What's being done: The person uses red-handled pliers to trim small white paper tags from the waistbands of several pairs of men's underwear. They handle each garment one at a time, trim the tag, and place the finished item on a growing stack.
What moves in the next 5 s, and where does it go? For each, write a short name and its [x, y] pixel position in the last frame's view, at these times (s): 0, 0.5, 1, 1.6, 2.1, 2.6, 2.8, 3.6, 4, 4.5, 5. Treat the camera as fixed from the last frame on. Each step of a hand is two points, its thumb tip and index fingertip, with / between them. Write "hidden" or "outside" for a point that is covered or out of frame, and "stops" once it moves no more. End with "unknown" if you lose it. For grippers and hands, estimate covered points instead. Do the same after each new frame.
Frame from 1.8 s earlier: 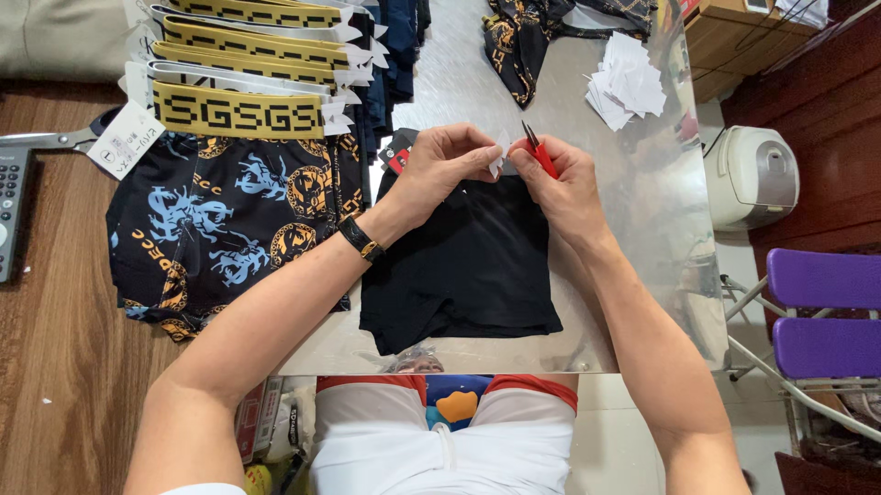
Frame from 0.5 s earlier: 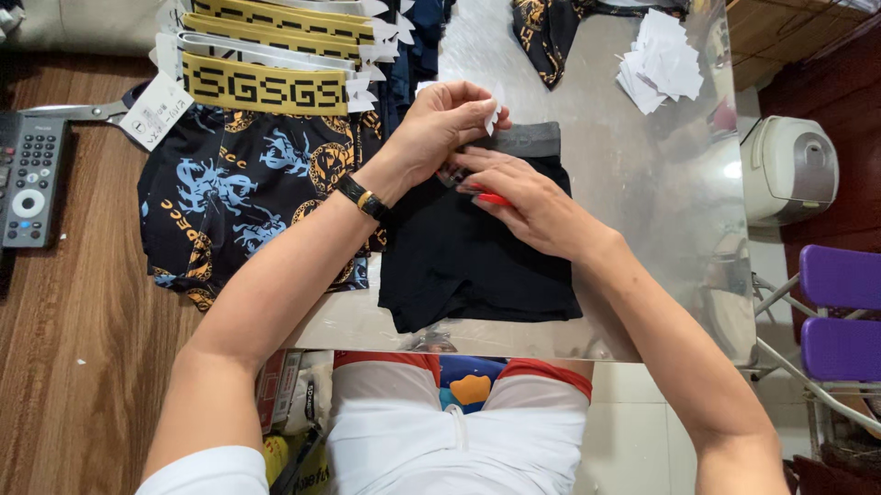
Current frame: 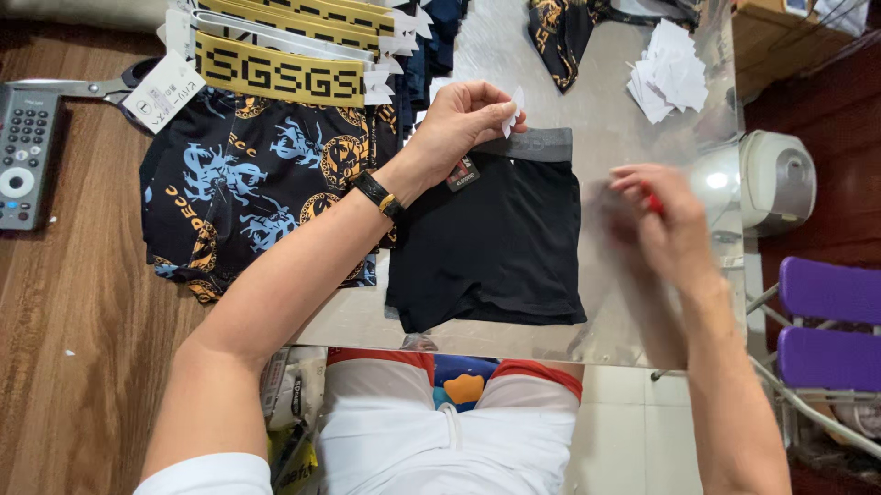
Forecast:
red-handled thread snips: [651, 202] [659, 180] [687, 162] stops
black boxer briefs with grey waistband: [487, 230] [487, 230] [487, 230] [487, 230] [487, 230] [492, 245] [492, 245] [488, 243] [485, 243] [484, 240] [530, 241]
small white paper tag: [513, 111] [513, 124] [529, 131] [527, 131] [532, 144] [583, 161] [571, 163] [567, 162] [567, 162] hidden hidden
left hand: [509, 105]/[514, 108] [513, 112]/[516, 115] [524, 133]/[522, 129] [527, 138]/[533, 123] [529, 135]/[533, 139] [511, 175]/[519, 133] [511, 176]/[524, 139] [512, 178]/[530, 157] [514, 179]/[532, 160] [514, 179]/[530, 142] [473, 186]/[474, 157]
right hand: [640, 203]/[616, 186] [636, 187]/[638, 184] [562, 138]/[559, 135] [546, 138]/[543, 127] [550, 145]/[545, 143] [598, 158]/[593, 163] [578, 157]/[574, 161] [569, 152]/[564, 158] [573, 146]/[566, 157] [545, 166]/[563, 152] [648, 224]/[708, 204]

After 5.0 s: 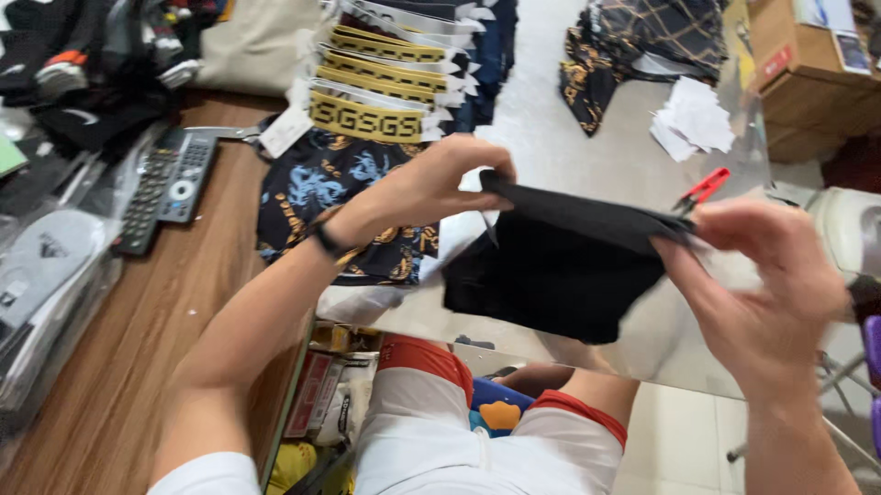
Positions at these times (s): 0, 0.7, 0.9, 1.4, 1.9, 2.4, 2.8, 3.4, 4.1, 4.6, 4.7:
black boxer briefs with grey waistband: [557, 258] [352, 203] [351, 205] [392, 183] [381, 189] [367, 202] stops
chain-pattern boxer briefs with gold waistband: [658, 33] [658, 33] [658, 33] [658, 33] [658, 33] [666, 21] [663, 35] [667, 33] [680, 49] [545, 285] [540, 274]
left hand: [507, 209]/[508, 186] [320, 106]/[310, 88] [330, 121]/[303, 85] [372, 98]/[340, 68] [383, 88]/[339, 24] [479, 247]/[472, 223] [474, 278]/[464, 258] [475, 280]/[462, 265] [558, 106]/outside [529, 197]/[521, 177] [528, 185]/[519, 162]
right hand: [661, 239]/[712, 219] [418, 128]/[437, 109] [416, 143]/[467, 106] [429, 119]/[459, 81] [396, 118]/[459, 77] outside outside outside outside [679, 173]/[678, 171] [722, 148]/[728, 143]

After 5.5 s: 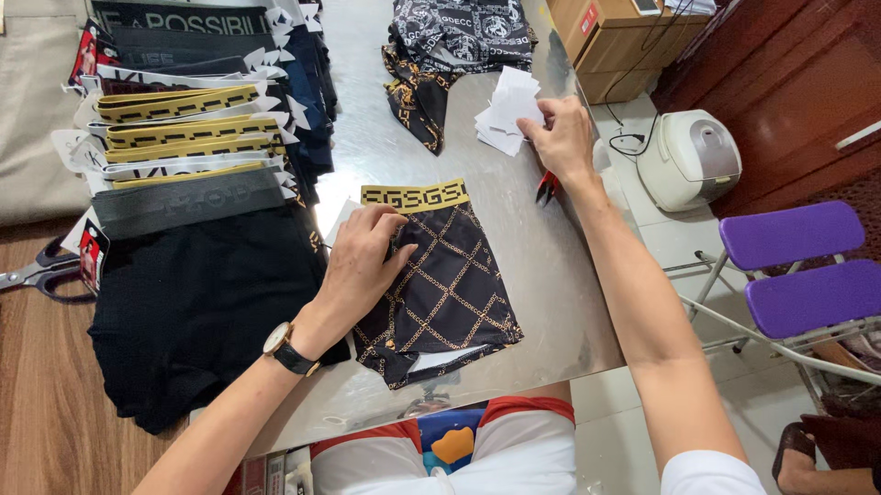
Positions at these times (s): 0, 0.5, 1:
small white paper tag: hidden [540, 112] [434, 197]
left hand: [411, 250]/[402, 223] [411, 250]/[402, 225] [421, 196]/[422, 185]
right hand: [517, 120]/[537, 102] [523, 110]/[544, 113] [438, 196]/[430, 193]

